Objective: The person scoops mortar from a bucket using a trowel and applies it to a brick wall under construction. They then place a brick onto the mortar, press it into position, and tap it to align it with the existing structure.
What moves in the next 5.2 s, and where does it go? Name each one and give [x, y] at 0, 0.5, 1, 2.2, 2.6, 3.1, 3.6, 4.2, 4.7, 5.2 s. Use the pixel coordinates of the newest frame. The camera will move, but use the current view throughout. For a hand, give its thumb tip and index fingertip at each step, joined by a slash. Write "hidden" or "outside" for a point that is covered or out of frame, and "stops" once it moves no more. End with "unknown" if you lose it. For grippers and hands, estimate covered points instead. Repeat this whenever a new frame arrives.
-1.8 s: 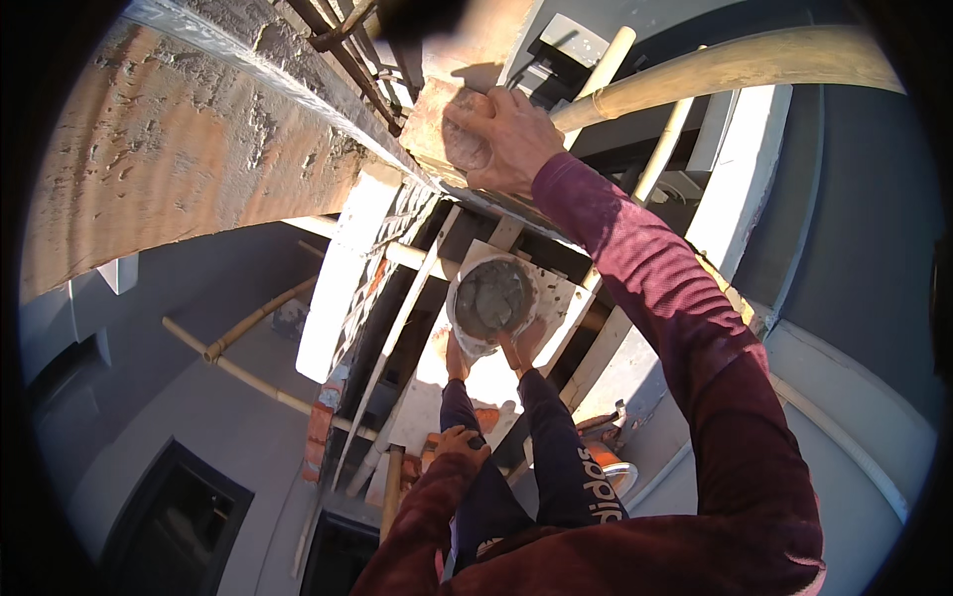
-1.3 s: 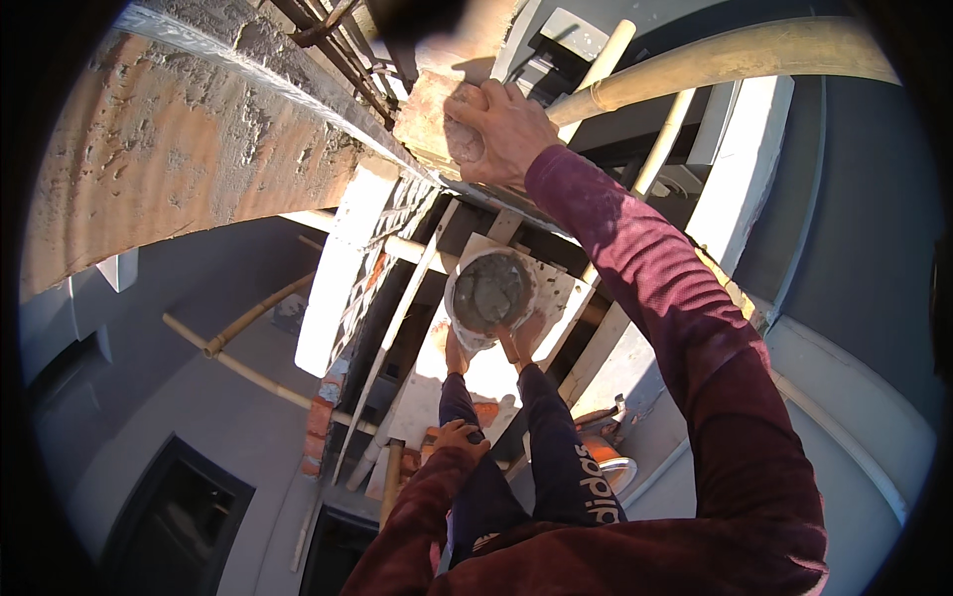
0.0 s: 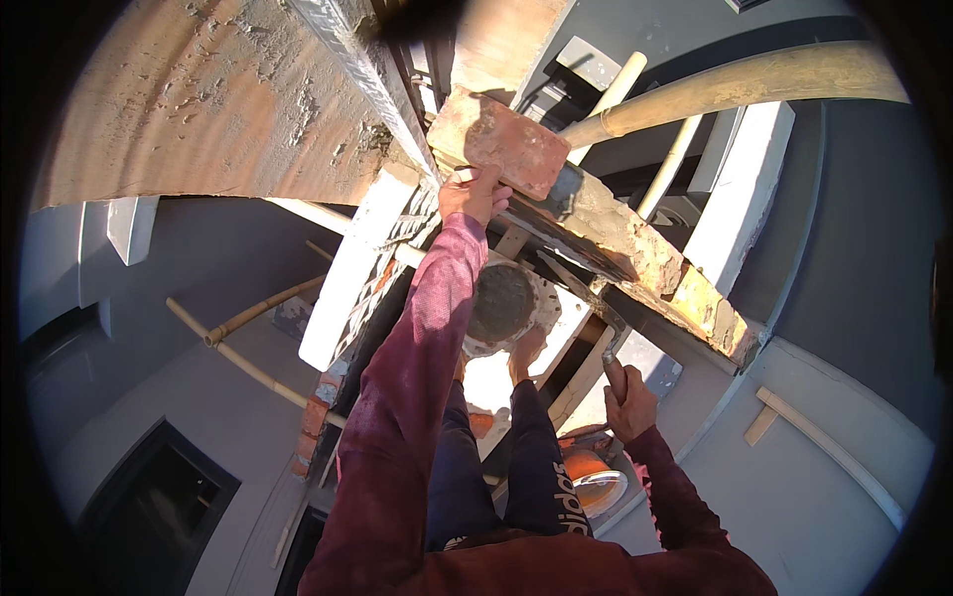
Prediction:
steel trowel with wooden handle: [590, 302] [510, 135] [521, 127] [502, 159] [504, 165] [509, 141] [587, 312] [503, 302] [502, 316] [510, 308]
left hand: [498, 166]/[487, 174] [502, 165]/[489, 174] [500, 161]/[486, 173] [517, 229]/[524, 173] [497, 227]/[527, 172] [502, 229]/[519, 173] [465, 457]/[453, 424] [460, 461]/[450, 443] stops
right hand: [608, 391]/[621, 370] [557, 223]/[555, 176] [567, 227]/[566, 175] [569, 210]/[572, 166] [571, 215]/[568, 173] [574, 223]/[574, 184] [577, 398]/[582, 378] [509, 322]/[517, 313] [509, 343]/[513, 338] [518, 338]/[525, 330]

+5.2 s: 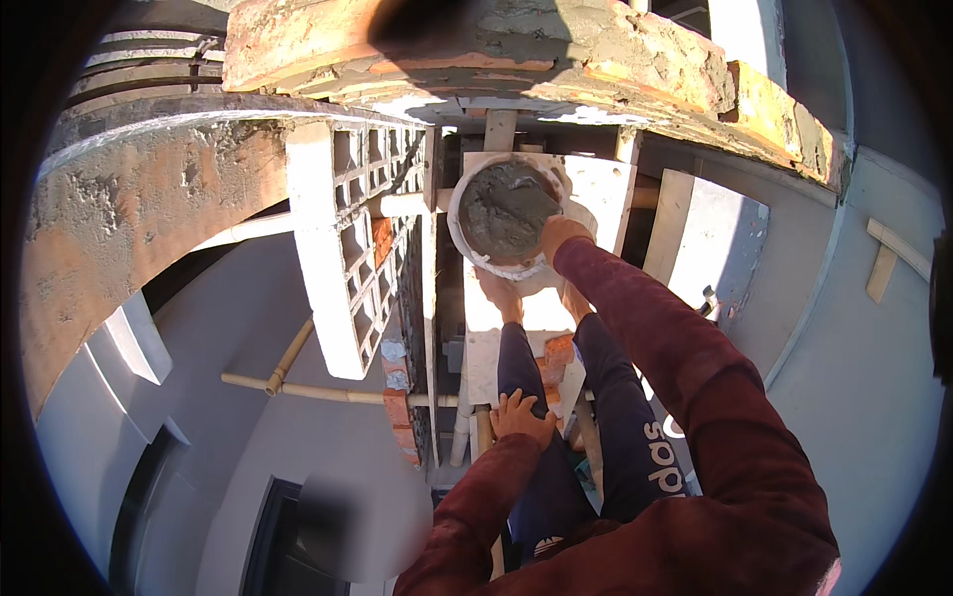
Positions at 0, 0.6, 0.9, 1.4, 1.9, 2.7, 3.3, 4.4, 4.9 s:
steel trowel with wooden handle: [526, 212] [529, 206] [531, 229] [518, 223] [571, 240] outside [690, 84] [508, 200] [504, 177]
left hand: [551, 416]/[534, 398] [490, 246]/[445, 249] [485, 267]/[473, 246] [491, 272]/[467, 250] [539, 429]/[519, 403] [546, 406]/[527, 391] [547, 408]/[526, 393] [556, 424]/[541, 413] [556, 427]/[543, 415]
right hand: [555, 242]/[559, 228] [546, 250]/[563, 237] [543, 265]/[548, 261] [541, 270]/[534, 257] [647, 304]/[624, 276] [744, 96]/[730, 40] [747, 190]/[731, 145] [583, 205]/[553, 184] [544, 197]/[538, 179]

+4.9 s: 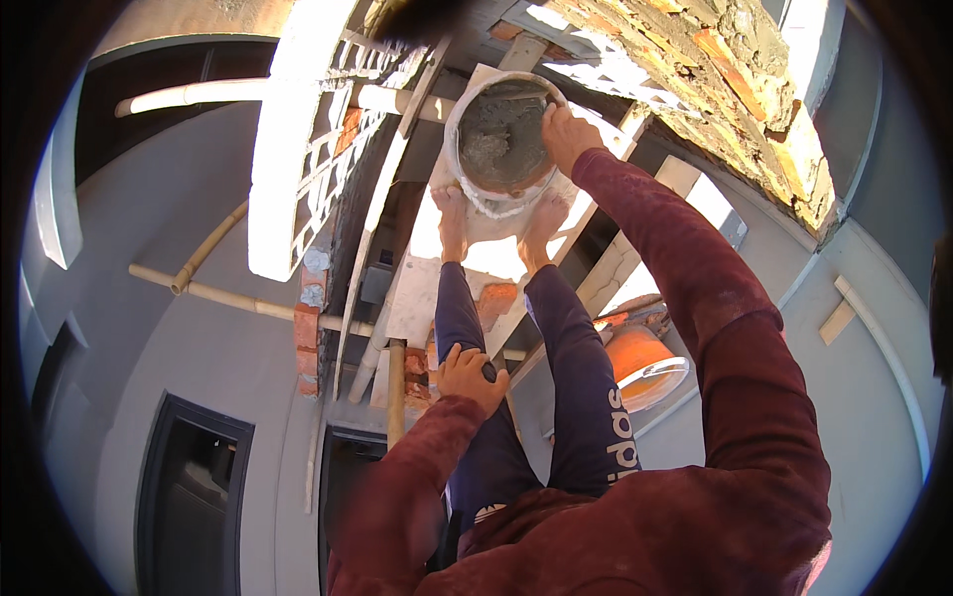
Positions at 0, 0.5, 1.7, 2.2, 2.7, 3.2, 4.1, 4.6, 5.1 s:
steel trowel with wooden handle: [524, 98] [507, 162] [495, 152] [515, 169] [779, 146] [810, 81] [702, 101] [575, 25] [530, 144]
left hand: [502, 376]/[487, 360] [495, 372]/[481, 355] [486, 377]/[474, 361] [480, 380]/[468, 362] [485, 355]/[469, 336] [487, 353]/[468, 335] [473, 371]/[460, 354] [468, 376]/[457, 359] [477, 375]/[464, 357]
right hand: [559, 133]/[559, 114] [537, 200]/[543, 196] [496, 204]/[503, 200] [539, 231]/[536, 210] [782, 257]/[786, 226] [811, 179]/[828, 143] [671, 151]/[641, 145] [530, 87]/[509, 86] [560, 197]/[563, 184]

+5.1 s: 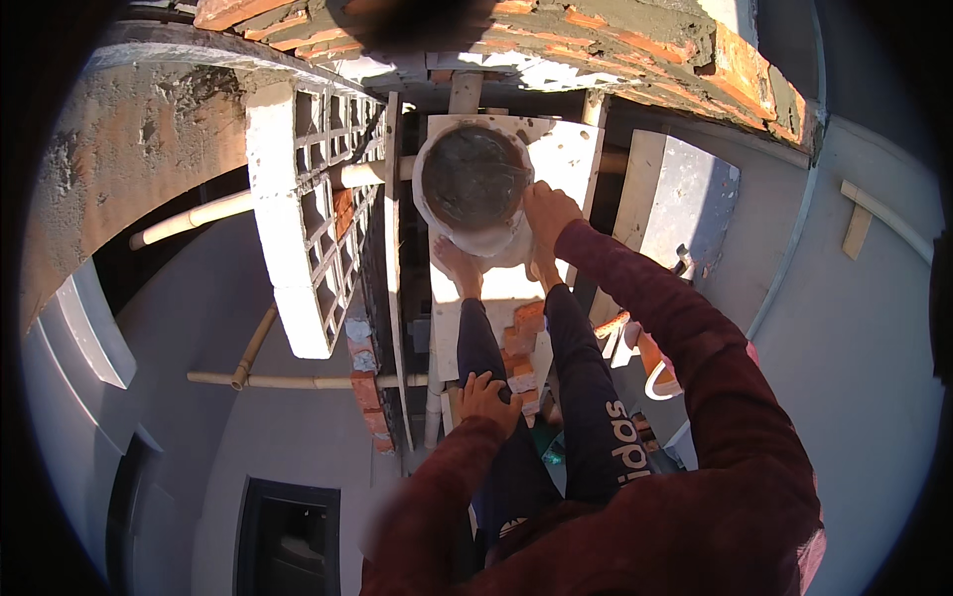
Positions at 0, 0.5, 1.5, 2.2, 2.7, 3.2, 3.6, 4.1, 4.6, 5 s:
steel trowel with wooden handle: [491, 176] [492, 174] [477, 190] [525, 203] [742, 66] [763, 49] [745, 100] [791, 91] [498, 160] [477, 181]
left hand: [515, 398]/[502, 384] [525, 398]/[512, 385] [519, 398]/[506, 385] [514, 393]/[499, 380] [508, 377]/[491, 364] [514, 375]/[498, 362] [511, 372]/[496, 362] [517, 371]/[501, 359] [525, 392]/[507, 378] [528, 394]/[514, 382]
right hand: [537, 213]/[536, 200] [518, 216]/[521, 209] [497, 233]/[503, 227] [595, 253]/[574, 236] [780, 141]/[774, 112] [792, 155]/[802, 126] [781, 178]/[783, 177] [825, 202]/[830, 182] [532, 190]/[534, 178] [494, 216]/[495, 210]

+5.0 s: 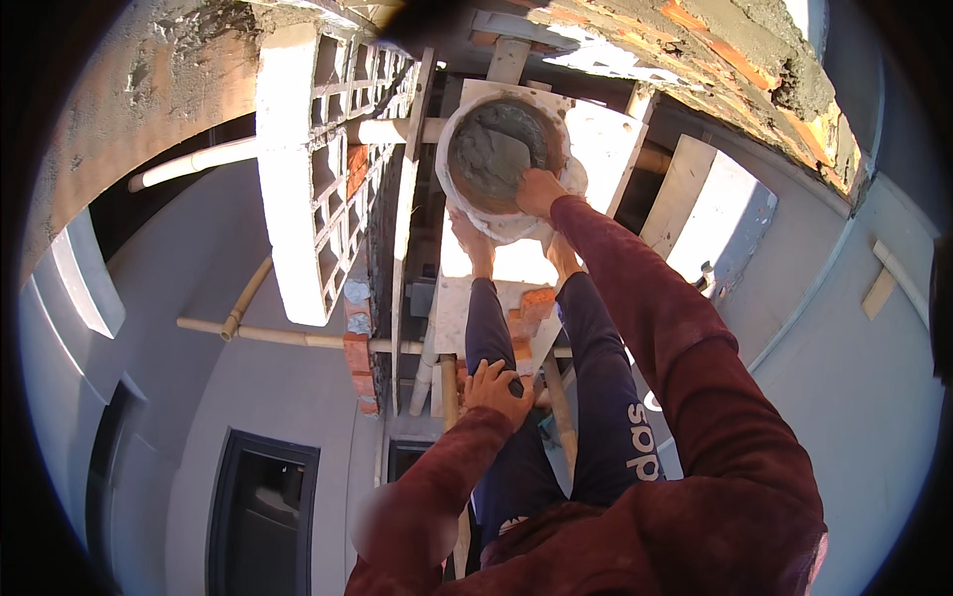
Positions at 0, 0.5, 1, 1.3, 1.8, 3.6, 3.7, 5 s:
steel trowel with wooden handle: [503, 158] [502, 169] [691, 191] [830, 123] [761, 125] [509, 198] stops
red brick with grey smears: hidden hidden hidden hidden hidden [533, 369] [511, 371] [681, 354]
left hand: [527, 390]/[515, 374] [522, 393]/[510, 377] [517, 374]/[500, 358] [517, 367]/[500, 352] [520, 368]/[502, 352] [446, 392]/[443, 370] [448, 390]/[446, 367] [482, 386]/[475, 363]
right hand: [517, 198]/[518, 192] [524, 220]/[537, 219] [730, 289]/[722, 252] [840, 217]/[848, 193] [763, 220]/[751, 210] [516, 350]/[513, 346] [495, 371]/[496, 370] [678, 388]/[691, 313]

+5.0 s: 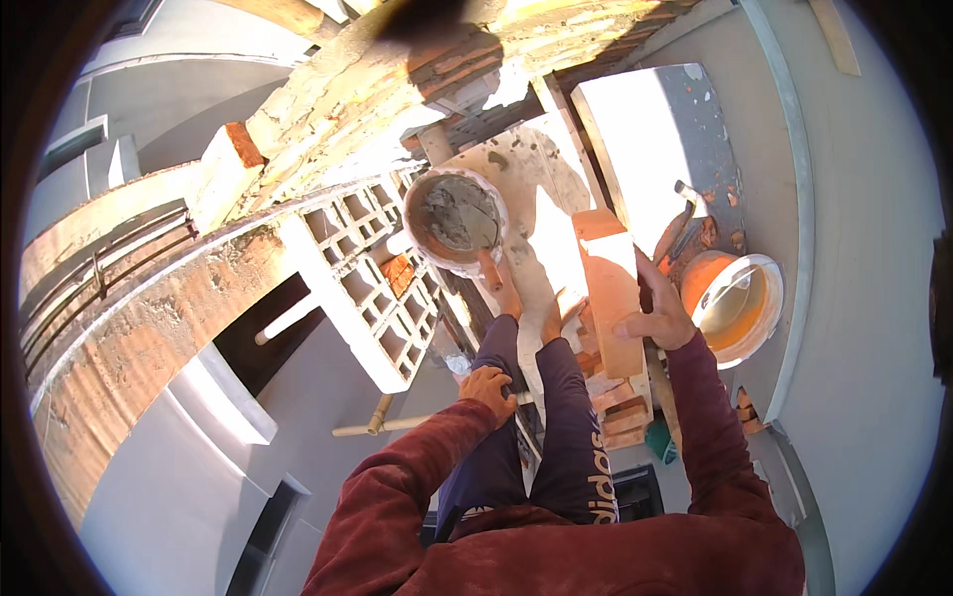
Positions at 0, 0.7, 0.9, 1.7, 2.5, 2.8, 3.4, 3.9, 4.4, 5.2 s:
steel trowel with wooden handle: [476, 241] [476, 241] [476, 241] [476, 241] [471, 240] [488, 208] [309, 45] [317, 65] [302, 74] [328, 79]
red brick with grey smears: [610, 292] [296, 90] [294, 91] [292, 101] [304, 97] [312, 95] [334, 100] stops
left hand: [512, 398]/[506, 381] [531, 387]/[524, 370] [538, 384]/[529, 369] [539, 386]/[528, 368] [280, 163]/[264, 128] [298, 150]/[276, 148] [332, 110]/[356, 126] stops
right hand: [619, 329]/[609, 246] [334, 94]/[268, 86] [334, 95]/[268, 89] [325, 106]/[269, 90] [494, 278]/[495, 251] [535, 274]/[529, 233] [373, 80]/[366, 42] [387, 85]/[378, 49] [363, 87]/[355, 58] [402, 95]/[384, 60]

